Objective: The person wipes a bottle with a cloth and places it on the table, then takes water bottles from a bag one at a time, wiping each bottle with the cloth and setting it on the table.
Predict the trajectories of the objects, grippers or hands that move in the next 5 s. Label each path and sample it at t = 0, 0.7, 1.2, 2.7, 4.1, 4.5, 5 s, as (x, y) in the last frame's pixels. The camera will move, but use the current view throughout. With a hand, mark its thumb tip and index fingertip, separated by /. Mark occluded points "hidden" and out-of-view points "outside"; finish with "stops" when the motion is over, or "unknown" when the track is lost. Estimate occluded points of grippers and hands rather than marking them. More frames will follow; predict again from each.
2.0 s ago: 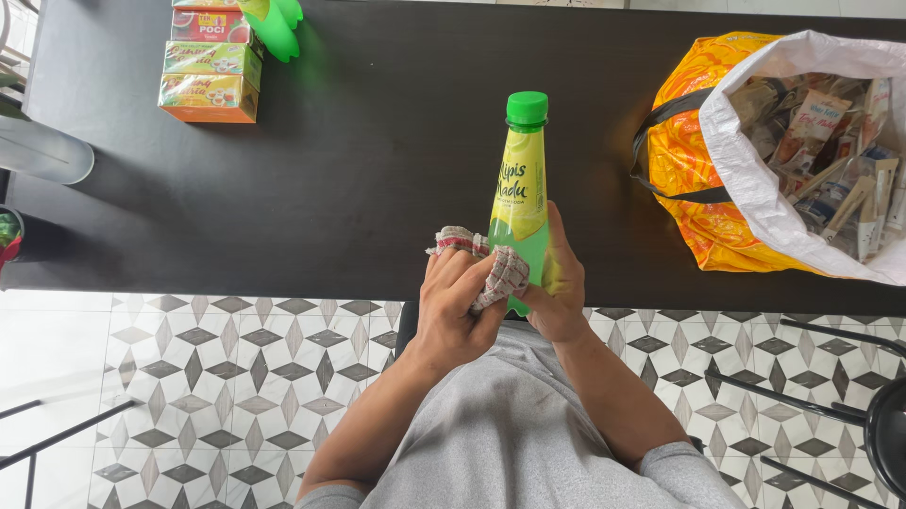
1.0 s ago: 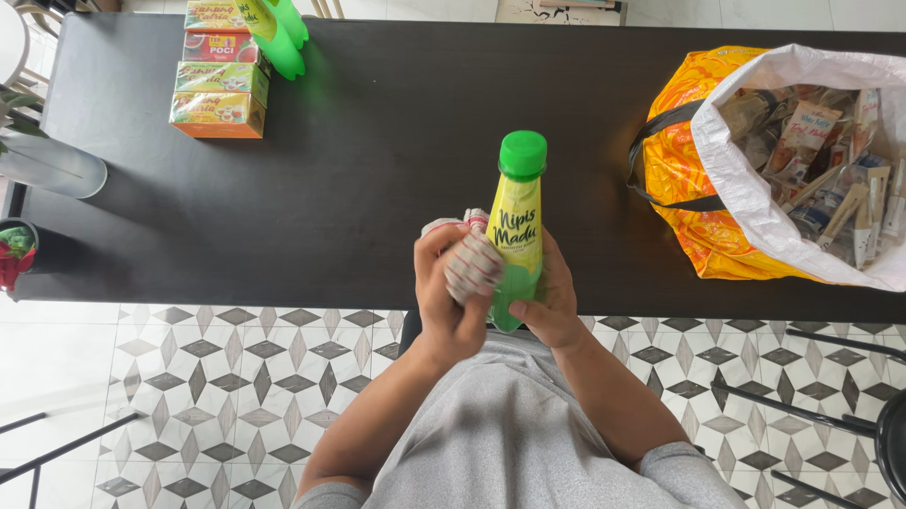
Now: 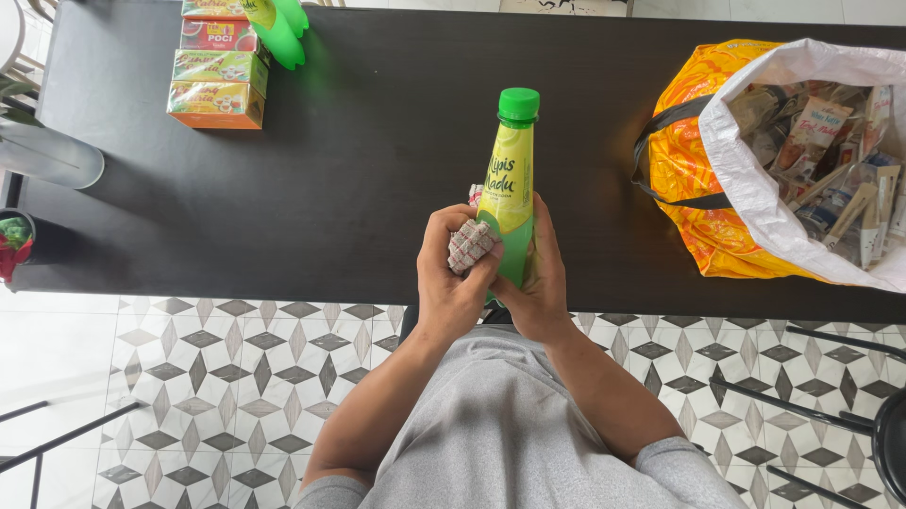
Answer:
green bottle with yellow label: (508, 198) (512, 201) (511, 200) (531, 204) (523, 211) (517, 217) (493, 229)
striped cloth: (471, 242) (469, 240) (473, 238) (476, 260) (481, 264) (476, 254) (466, 238)
left hand: (498, 245)/(480, 222) (498, 239)/(488, 221) (493, 236)/(484, 214) (517, 295)/(512, 266) (512, 300)/(513, 261) (501, 281)/(486, 234) (491, 255)/(476, 207)
right hand: (481, 274)/(526, 191) (484, 269)/(529, 189) (483, 270)/(530, 188) (574, 239)/(503, 223) (554, 247)/(510, 218) (536, 257)/(510, 209) (505, 275)/(489, 217)

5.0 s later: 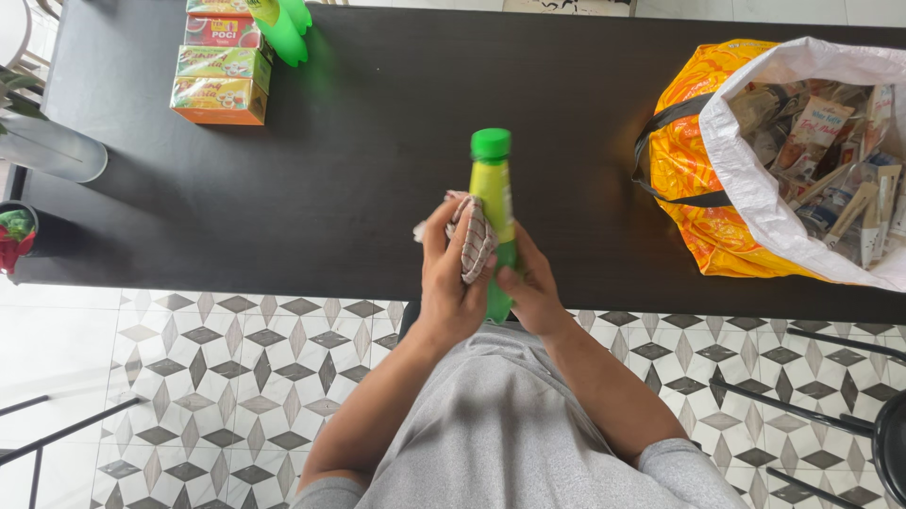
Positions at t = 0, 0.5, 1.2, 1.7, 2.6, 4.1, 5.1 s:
green bottle with yellow label: (494, 226) (488, 237) (488, 235) (454, 258) (464, 295) (457, 252) (473, 264)
striped cloth: (467, 235) (444, 200) (451, 232) (471, 251) (468, 329) (443, 279) (477, 299)
left hand: (492, 251)/(477, 204) (460, 211)/(456, 185) (402, 222)/(452, 216) (470, 259)/(470, 227) (456, 334)/(469, 288) (452, 256)/(444, 240) (475, 272)/(471, 251)
right hand: (506, 272)/(491, 214) (477, 277)/(501, 219) (478, 272)/(503, 216) (461, 313)/(457, 269) (509, 323)/(467, 293) (478, 297)/(473, 269) (498, 266)/(453, 269)

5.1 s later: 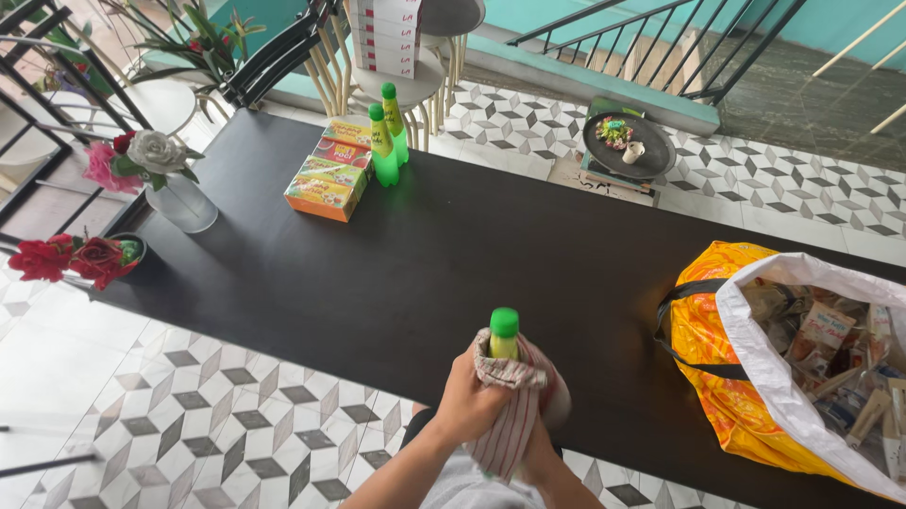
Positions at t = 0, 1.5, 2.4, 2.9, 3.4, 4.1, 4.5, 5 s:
green bottle with yellow label: (505, 370) (532, 377) (548, 360) (544, 364) (544, 360) (564, 351) (553, 350) (543, 343)
striped cloth: (512, 400) (517, 414) (513, 398) (526, 422) (528, 418) (537, 409) (523, 401) (513, 393)
left hand: (516, 375)/(514, 354) (524, 405)/(515, 357) (522, 380)/(530, 355) (536, 407)/(530, 362) (546, 404)/(535, 359) (541, 408)/(539, 359) (532, 384)/(534, 357) (514, 364)/(521, 340)
right hand: (528, 378)/(485, 370) (563, 386)/(519, 377) (569, 374)/(517, 362) (571, 370)/(524, 364) (568, 369)/(514, 364) (584, 384)/(544, 363) (573, 388)/(535, 368) (561, 382)/(538, 353)

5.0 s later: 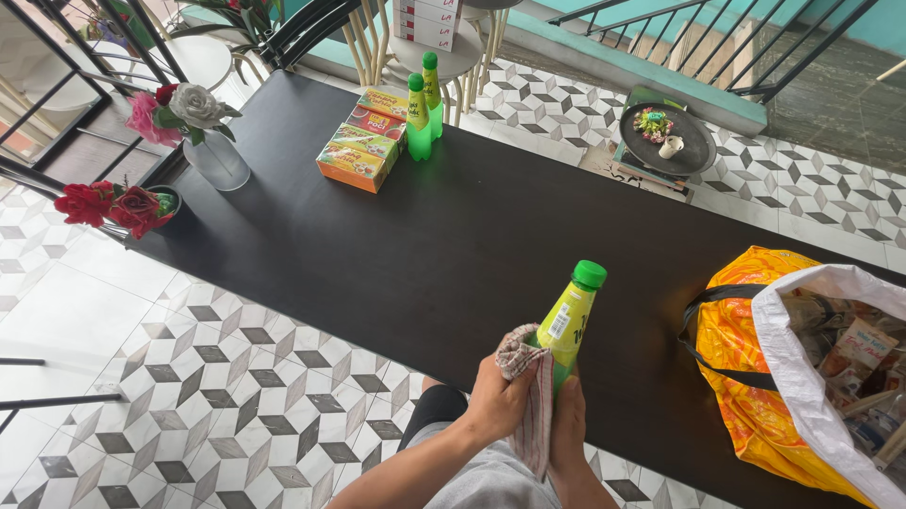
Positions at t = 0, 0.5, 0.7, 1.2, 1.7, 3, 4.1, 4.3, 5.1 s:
green bottle with yellow label: (561, 338) (601, 338) (594, 330) (578, 344) (558, 354) (553, 415) (542, 384) (574, 361) (614, 344)
striped cloth: (529, 385) (550, 401) (548, 397) (575, 371) (582, 375) (584, 413) (566, 386) (588, 392) (575, 377)
left hand: (532, 356)/(542, 333) (560, 404)/(554, 346) (549, 381)/(550, 343) (596, 360)/(596, 325) (603, 342)/(600, 331) (605, 412)/(603, 386) (592, 355)/(582, 347) (600, 376)/(602, 339) (588, 391)/(595, 340)
right hand: (576, 378)/(555, 348) (631, 367)/(582, 332) (623, 361)/(579, 324) (585, 374)/(565, 351) (576, 370)/(554, 352) (579, 425)/(548, 394) (537, 396)/(525, 377) (582, 383)/(565, 352) (638, 378)/(611, 332)

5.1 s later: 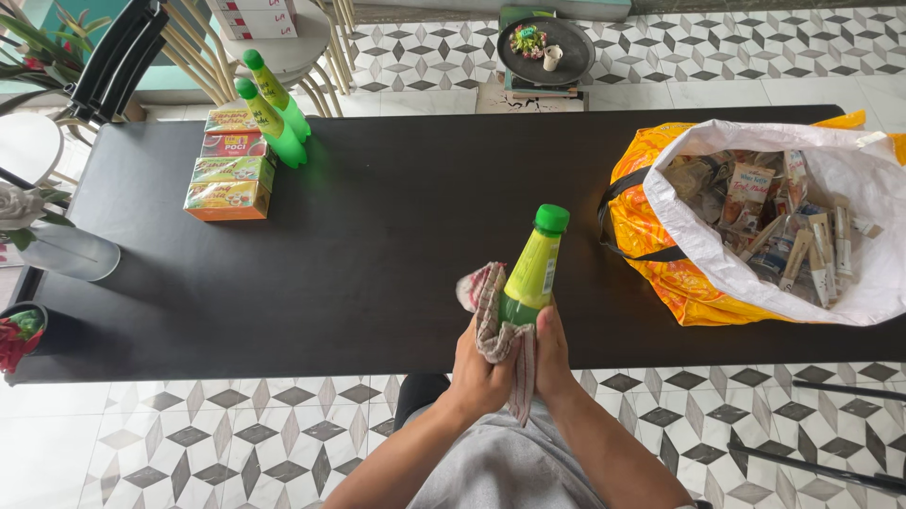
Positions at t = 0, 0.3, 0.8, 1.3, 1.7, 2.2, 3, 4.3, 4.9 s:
green bottle with yellow label: (527, 287) (536, 275) (516, 280) (540, 266) (533, 285) (519, 332) (520, 356) (517, 305) (468, 314)
striped cloth: (500, 332) (497, 318) (517, 373) (497, 319) (504, 326) (507, 357) (504, 347) (512, 383) (489, 419)
left hand: (515, 341)/(505, 291) (528, 384)/(531, 331) (524, 360)/(496, 302) (529, 388)/(534, 341) (532, 365)/(506, 299) (521, 338)/(516, 291) (511, 309)/(516, 291) (515, 377)/(496, 317) (470, 399)/(487, 360)
right hand: (554, 310)/(524, 276) (574, 279)/(535, 269) (538, 301)/(520, 273) (570, 295)/(498, 285) (560, 303)/(512, 293) (550, 329)/(502, 325) (536, 327)/(500, 310) (543, 323)/(511, 286) (487, 340)/(461, 294)

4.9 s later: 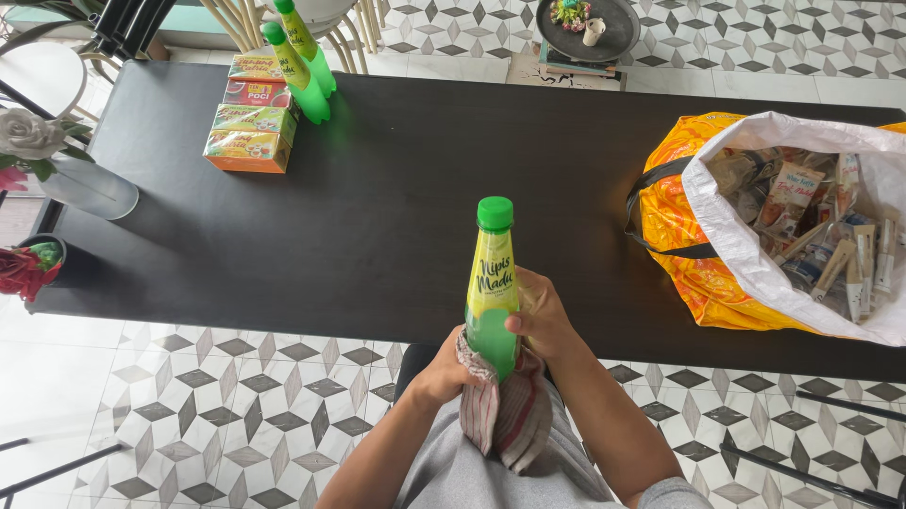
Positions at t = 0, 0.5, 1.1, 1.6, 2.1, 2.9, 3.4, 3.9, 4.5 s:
green bottle with yellow label: (493, 294) (521, 286) (521, 307) (514, 311) (507, 328) (463, 294) (369, 193) (296, 145) (296, 128)
striped cloth: (504, 400) (492, 353) (434, 302) (444, 302) (439, 294) (417, 303) (400, 286) (357, 258) (352, 213)
left hand: (486, 379)/(506, 342) (496, 326)/(484, 294) (445, 310)/(431, 265) (443, 288)/(432, 247) (447, 278)/(444, 258) (408, 276)/(412, 260) (374, 258)/(382, 248) (333, 225)/(310, 205) (329, 179)/(298, 159)
right hand: (511, 322)/(486, 273) (503, 311)/(529, 272) (503, 318)/(527, 281) (490, 324)/(516, 289) (476, 337)/(496, 303) (444, 312)/(463, 272) (362, 211)/(370, 174) (299, 165)/(300, 128) (303, 145)/(306, 111)

